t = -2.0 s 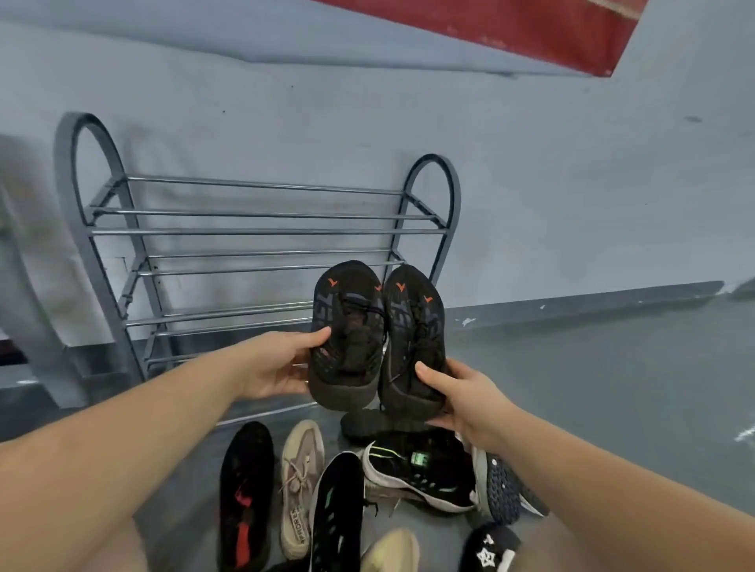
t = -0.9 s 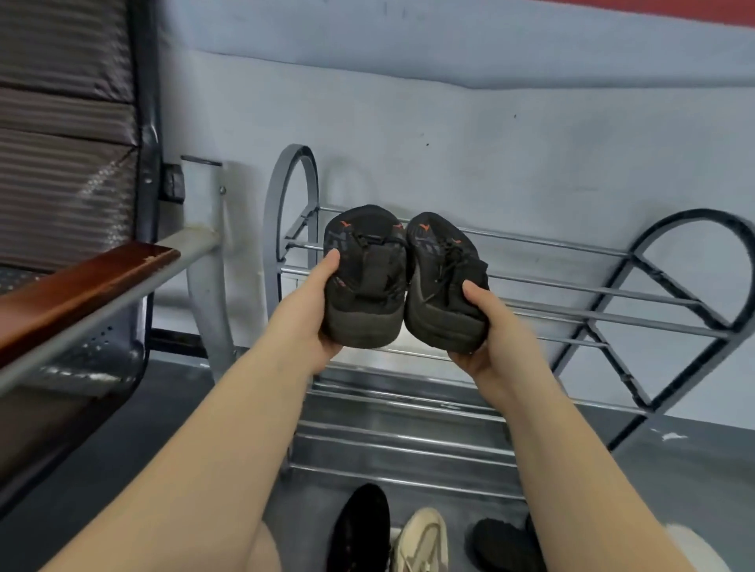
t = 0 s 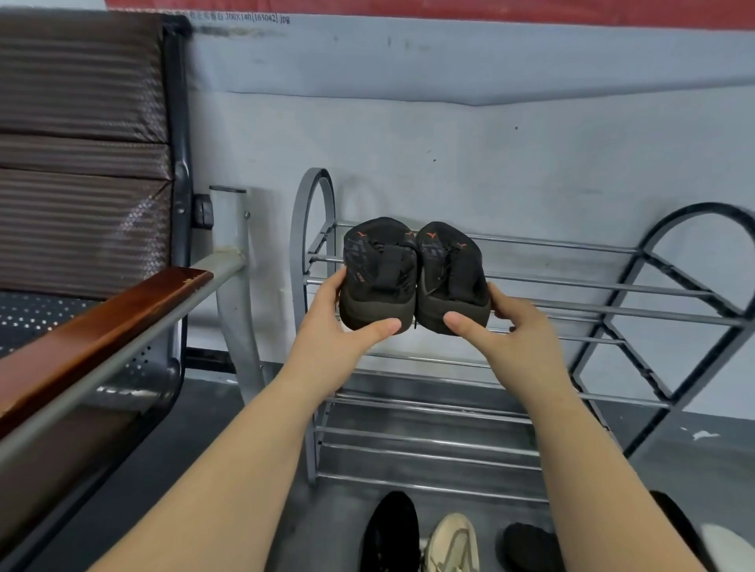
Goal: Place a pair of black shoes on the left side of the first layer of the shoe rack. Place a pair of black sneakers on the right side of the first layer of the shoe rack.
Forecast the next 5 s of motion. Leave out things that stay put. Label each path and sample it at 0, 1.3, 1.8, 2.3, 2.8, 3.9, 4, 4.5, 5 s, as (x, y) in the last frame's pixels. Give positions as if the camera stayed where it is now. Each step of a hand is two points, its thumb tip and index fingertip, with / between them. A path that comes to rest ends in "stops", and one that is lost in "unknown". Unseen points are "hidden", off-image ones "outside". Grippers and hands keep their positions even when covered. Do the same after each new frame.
black shoe with orange marks: (379, 274) (369, 257) stops
white knit sneaker with black sole: outside outside outside outside outside outside outside (678, 486) (559, 454)
left hand: (398, 320)/(357, 261) (390, 301)/(317, 273) (520, 484)/(481, 396) outside/(612, 507) outside/(651, 567) outside outside (665, 518)/(669, 451) (572, 495)/(582, 416)
right hand: (444, 311)/(466, 281) (448, 339)/(491, 292) (527, 516)/(551, 433) outside outside outside outside (698, 526)/(715, 485) (564, 459)/(573, 456)

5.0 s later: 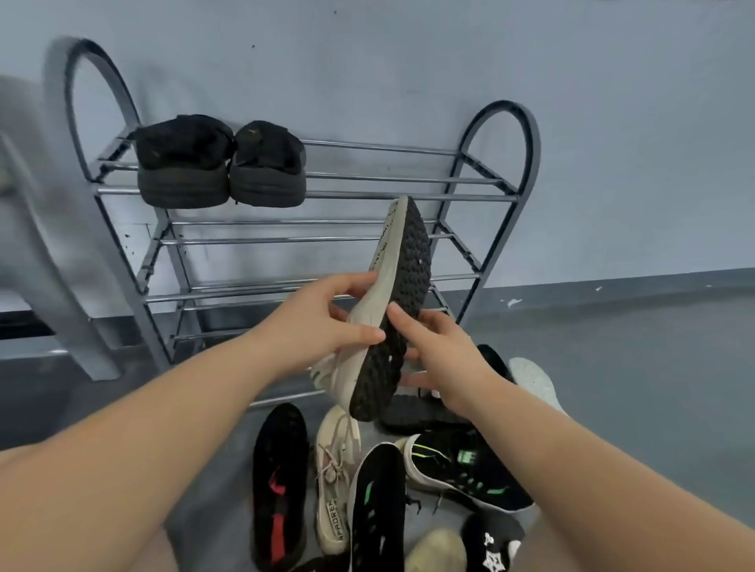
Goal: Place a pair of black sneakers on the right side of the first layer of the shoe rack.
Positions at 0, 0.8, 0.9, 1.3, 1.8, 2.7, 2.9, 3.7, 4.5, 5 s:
white knit sneaker with black sole: (383, 309) (396, 306) (408, 324) (423, 333) (373, 354) (270, 474) (233, 497) (216, 476) stops
left hand: (387, 331)/(392, 269) (411, 359)/(390, 334) (423, 383)/(384, 330) (410, 341)/(423, 371) (345, 337)/(376, 382) (235, 474)/(252, 498) (199, 495)/(216, 520) (273, 487)/(260, 455) (415, 458)/(408, 419) (409, 419)/(397, 397)
right hand: (384, 309)/(400, 313) (411, 309)/(395, 307) (420, 307)/(407, 307) (436, 297)/(416, 307) (391, 323)/(385, 344) (279, 440)/(273, 464) (251, 457)/(247, 480) (301, 486)/(317, 464) (488, 457)/(495, 432) (459, 421)/(471, 404)

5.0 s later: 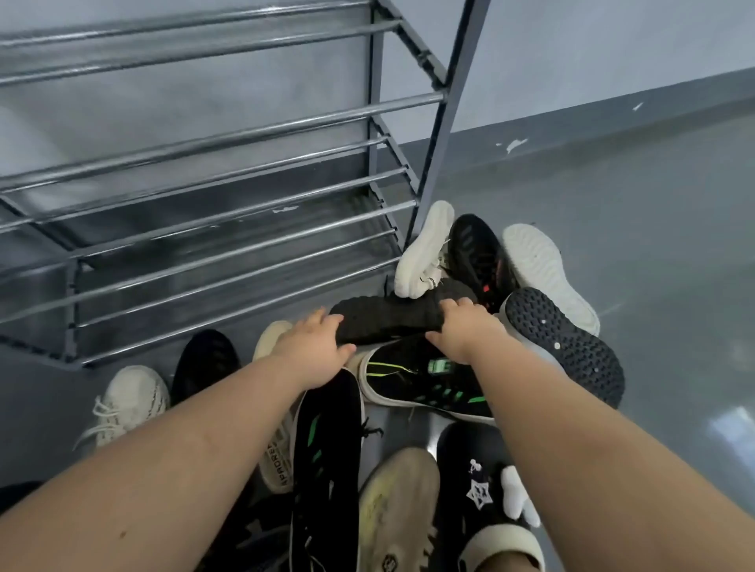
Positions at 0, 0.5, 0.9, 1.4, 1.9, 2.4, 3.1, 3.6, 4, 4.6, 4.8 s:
black sneaker with gray pattern: (399, 316) (397, 312) (399, 318) (363, 309) (296, 365) (248, 436) (331, 509) (340, 497) (350, 490) (345, 505) (349, 516)
black sneaker with gray pattern: (250, 537) (250, 537) (250, 537) (250, 537) (250, 537) (250, 537) (250, 537) (250, 537) (255, 551) (241, 570) (221, 570)
left hand: (354, 340)/(341, 308) (358, 330)/(334, 314) (357, 327)/(333, 325) (301, 296)/(277, 283) (213, 401)/(197, 390) (159, 479)/(177, 478) (201, 544)/(194, 539) (215, 570)/(208, 551) (234, 566)/(208, 527) (237, 571)/(218, 559) outside/(179, 569)
right hand: (426, 329)/(445, 302) (436, 316)/(468, 285) (435, 297)/(477, 281) (418, 303)/(455, 296) (344, 304)/(409, 270) (301, 392)/(386, 361) (318, 513)/(341, 499) (348, 472)/(353, 494) (361, 464)/(367, 489) (361, 472)/(369, 489) (366, 478)/(374, 490)

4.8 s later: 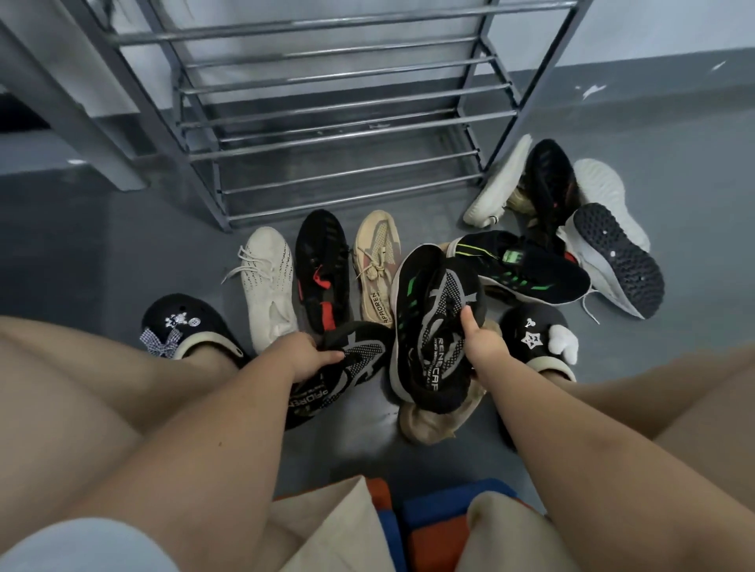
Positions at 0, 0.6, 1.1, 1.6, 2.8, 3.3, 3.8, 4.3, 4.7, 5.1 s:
black sneaker with gray pattern: (444, 335) (408, 316) (411, 304) (408, 301) outside outside outside outside outside outside
black sneaker with gray pattern: (337, 370) (345, 312) (355, 302) (349, 303) outside outside outside outside outside outside
left hand: (344, 351)/(317, 354) (348, 287)/(343, 310) (360, 294)/(373, 304) (372, 312)/(366, 314) outside outside outside outside outside outside
right hand: (465, 303)/(460, 326) (425, 287)/(426, 307) (419, 297)/(413, 307) (394, 324)/(426, 303) outside outside outside outside outside outside

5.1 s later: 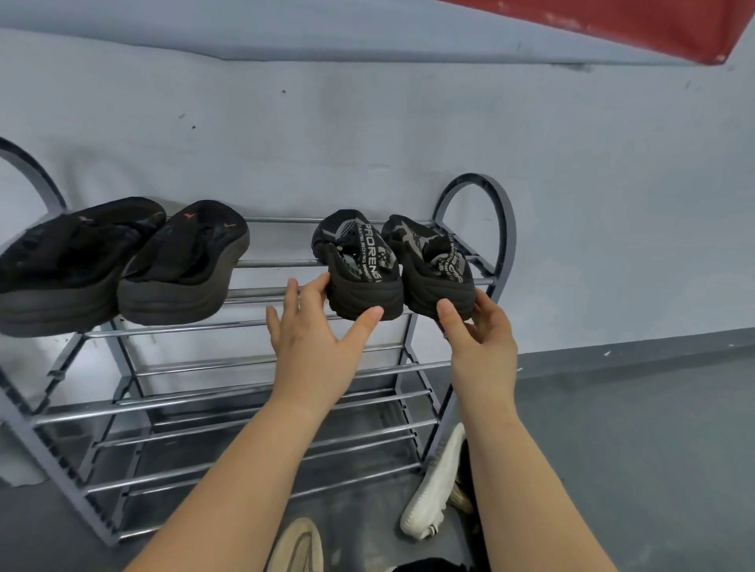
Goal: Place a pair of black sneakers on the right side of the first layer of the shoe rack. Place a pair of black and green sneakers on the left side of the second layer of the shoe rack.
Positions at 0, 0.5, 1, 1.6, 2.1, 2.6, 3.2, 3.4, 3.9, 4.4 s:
black sneaker with gray pattern: (429, 267) (419, 249) (428, 268) stops
black sneaker with gray pattern: (359, 264) (357, 248) (358, 262) stops
white sneaker with black heel lettering: (434, 484) (434, 484) (434, 484) (434, 484) (434, 484) (434, 484) (434, 484) (434, 484) (433, 478) (394, 495)
left hand: (374, 303)/(330, 267) (374, 279)/(328, 246) (370, 293)/(327, 253) (381, 453)/(355, 371) (393, 510)/(390, 427) (425, 521)/(419, 457) (422, 536)/(410, 494) (426, 528)/(411, 493) (417, 510)/(406, 488) (371, 515)/(367, 496)
right hand: (442, 301)/(466, 284) (432, 276)/(454, 261) (424, 286)/(469, 266) (368, 465)/(407, 389) (449, 502)/(470, 419) (499, 531)/(505, 468) (440, 509)/(439, 467) (431, 500)/(427, 459) (424, 490)/(438, 471) (381, 494)/(399, 465)

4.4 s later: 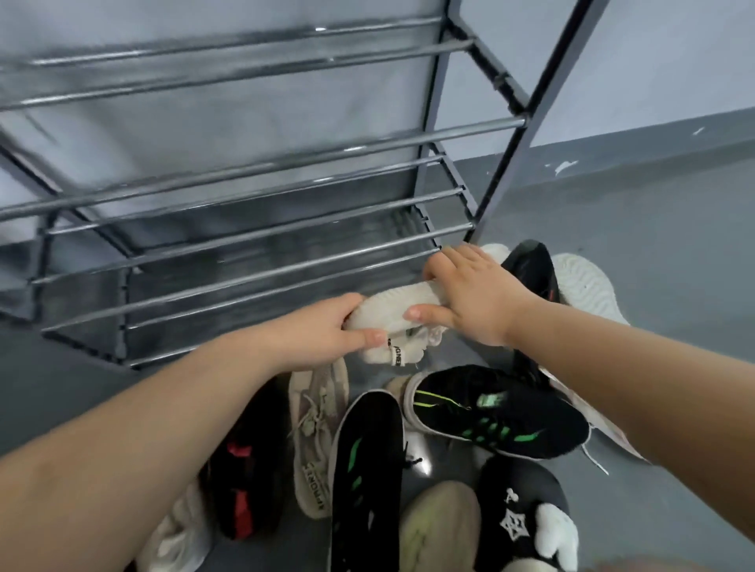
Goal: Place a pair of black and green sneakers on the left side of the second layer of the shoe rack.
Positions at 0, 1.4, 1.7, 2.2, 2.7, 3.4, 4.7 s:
white sneaker with black heel lettering: (419, 309) (221, 510) (206, 516) (152, 389) (212, 416) outside outside
left hand: (390, 334)/(383, 313) outside outside/(117, 543) (22, 411)/(105, 426) (101, 466)/(169, 475) outside (369, 508)/(361, 434)
right hand: (401, 310)/(424, 276) (75, 505)/(256, 428) (56, 527)/(221, 452) (32, 485)/(137, 454) (139, 537)/(173, 495) outside (486, 457)/(504, 392)

